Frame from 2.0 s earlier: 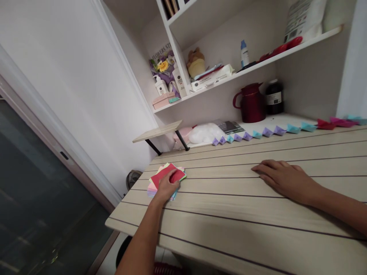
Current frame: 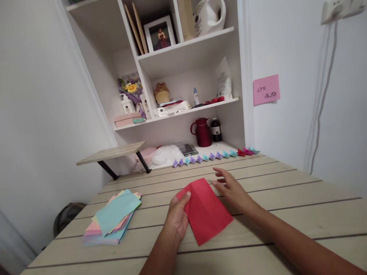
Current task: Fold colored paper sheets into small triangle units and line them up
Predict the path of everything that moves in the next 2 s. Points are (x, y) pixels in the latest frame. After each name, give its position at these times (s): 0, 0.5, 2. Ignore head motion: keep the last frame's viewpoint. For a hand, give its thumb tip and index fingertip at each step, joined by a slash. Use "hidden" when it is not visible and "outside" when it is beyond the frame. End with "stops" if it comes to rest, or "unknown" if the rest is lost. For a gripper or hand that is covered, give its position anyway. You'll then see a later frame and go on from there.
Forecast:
red paper sheet: (205, 209) (193, 208) (203, 204)
left hand: (192, 192)/(192, 189) (184, 190)/(187, 188) (202, 197)/(204, 192)
right hand: (213, 182)/(212, 172) (197, 207)/(196, 202) (215, 175)/(210, 183)

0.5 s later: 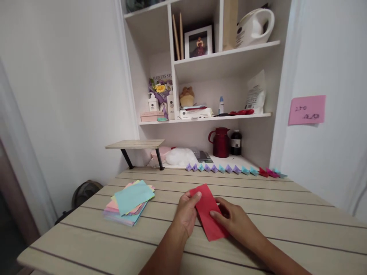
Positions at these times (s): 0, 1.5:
red paper sheet: (209, 212) (221, 211)
left hand: (202, 193)/(204, 192) (220, 205)/(221, 200)
right hand: (212, 212)/(210, 208) (236, 186)/(229, 193)

